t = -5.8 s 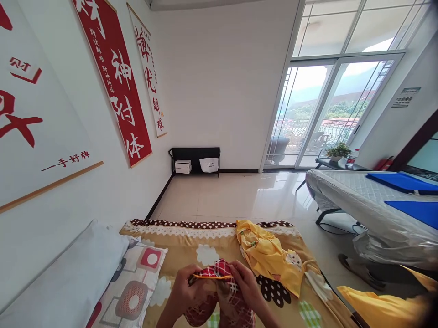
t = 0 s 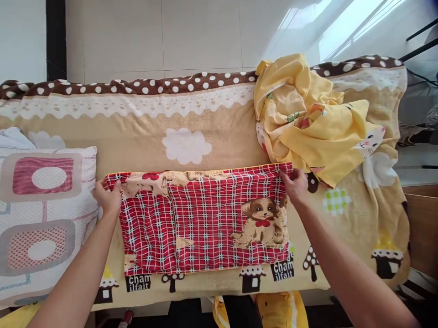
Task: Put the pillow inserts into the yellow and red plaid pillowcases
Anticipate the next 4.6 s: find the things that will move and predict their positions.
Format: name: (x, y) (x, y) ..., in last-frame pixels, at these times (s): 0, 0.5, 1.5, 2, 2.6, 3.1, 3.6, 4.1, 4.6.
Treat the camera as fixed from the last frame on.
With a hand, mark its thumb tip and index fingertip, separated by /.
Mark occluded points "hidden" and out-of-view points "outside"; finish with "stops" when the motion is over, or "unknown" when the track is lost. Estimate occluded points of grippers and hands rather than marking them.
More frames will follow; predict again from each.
left hand: (117, 180)/(104, 172) (199, 188)/(197, 174) (195, 190)/(196, 175) (195, 190)/(195, 175) (205, 198)/(206, 183) (209, 235)/(211, 221) (253, 253)/(258, 237) (210, 247)/(212, 235) (233, 235)/(238, 220)
right hand: (279, 169)/(287, 169) (214, 189)/(217, 173) (264, 176)/(268, 164) (224, 196)/(229, 180) (220, 219)/(223, 204) (273, 218)/(277, 206) (204, 264)/(197, 253) (277, 252)/(280, 239) (219, 228)/(218, 213)

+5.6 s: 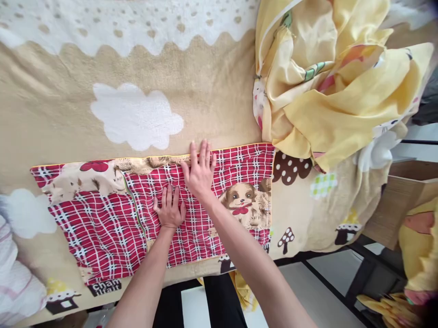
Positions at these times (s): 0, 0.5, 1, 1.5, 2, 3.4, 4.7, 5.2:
white pillow insert with pink and grey squares: (17, 278) (17, 278) (17, 278) (17, 278) (17, 278) (17, 278) hidden outside
left hand: (182, 202)/(176, 187) (82, 204)/(54, 187) unknown
right hand: (182, 162)/(194, 142) (178, 169)/(177, 151) (56, 195)/(40, 173) (85, 213)/(71, 195) (114, 270)/(99, 258) (222, 221)/(224, 206) (186, 319)/(164, 264) outside/(156, 279)

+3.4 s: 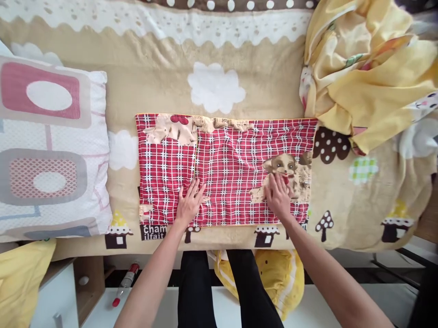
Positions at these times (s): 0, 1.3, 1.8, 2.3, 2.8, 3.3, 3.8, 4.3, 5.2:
red plaid pillowcase with puppy print: (224, 173) (224, 173) (224, 173) (224, 173) (224, 173) (224, 173) (224, 173) (224, 173) (234, 173)
white pillow insert with pink and grey squares: (51, 150) hidden (155, 282) (99, 215) (114, 190) (115, 194) (110, 194) (93, 188) (96, 184)
right hand: (263, 188)/(267, 174) (266, 207)/(229, 190) (237, 211)/(223, 199) (182, 199)/(181, 186) (183, 175)/(172, 173) (191, 154)/(192, 147) (177, 158)/(176, 153) (166, 171)/(148, 163) (198, 179)/(195, 178)

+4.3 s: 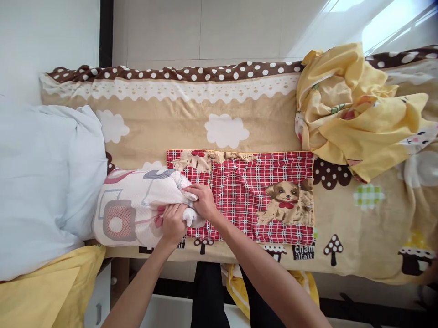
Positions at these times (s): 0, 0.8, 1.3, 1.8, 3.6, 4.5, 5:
red plaid pillowcase with puppy print: (244, 196) (244, 192) (242, 193) (253, 195) (260, 200) (262, 199) (261, 193)
white pillow insert with pink and grey squares: (145, 208) (146, 205) (150, 204) (166, 204) (148, 212) (160, 216) (167, 203)
left hand: (186, 211)/(189, 211) (193, 205)/(195, 210) (174, 221)/(175, 222) (208, 203)/(211, 211) (115, 213)/(108, 210) (127, 232)/(121, 226) (140, 205)/(134, 201)
right hand: (190, 197)/(179, 191) (212, 200)/(210, 199) (214, 201)/(212, 201) (222, 203)/(219, 206) (205, 224)/(210, 229) (218, 175)/(220, 176) (213, 170)/(209, 169)

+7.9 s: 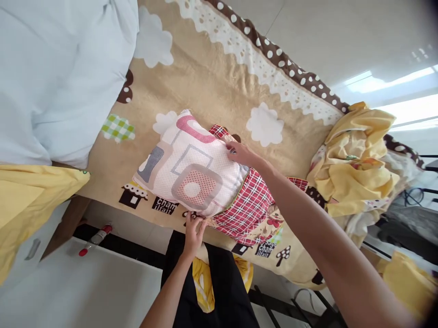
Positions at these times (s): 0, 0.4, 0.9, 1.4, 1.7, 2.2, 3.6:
red plaid pillowcase with puppy print: (250, 208) (238, 213) (215, 216) (207, 217) (202, 213) (200, 215) (211, 217)
white pillow insert with pink and grey squares: (193, 169) (196, 155) (201, 146) (209, 150) (212, 147) (208, 147) (212, 150)
left hand: (206, 220)/(206, 222) (191, 204)/(192, 206) (181, 174)/(180, 174) (178, 184)/(180, 175) (241, 202)/(253, 188) (232, 202)/(231, 203) (174, 187)/(173, 187)
right hand: (229, 157)/(225, 151) (236, 154)/(231, 153) (231, 171)/(232, 170) (241, 202)/(237, 196) (243, 198)/(240, 200) (243, 199)/(238, 195) (244, 184)/(248, 188)

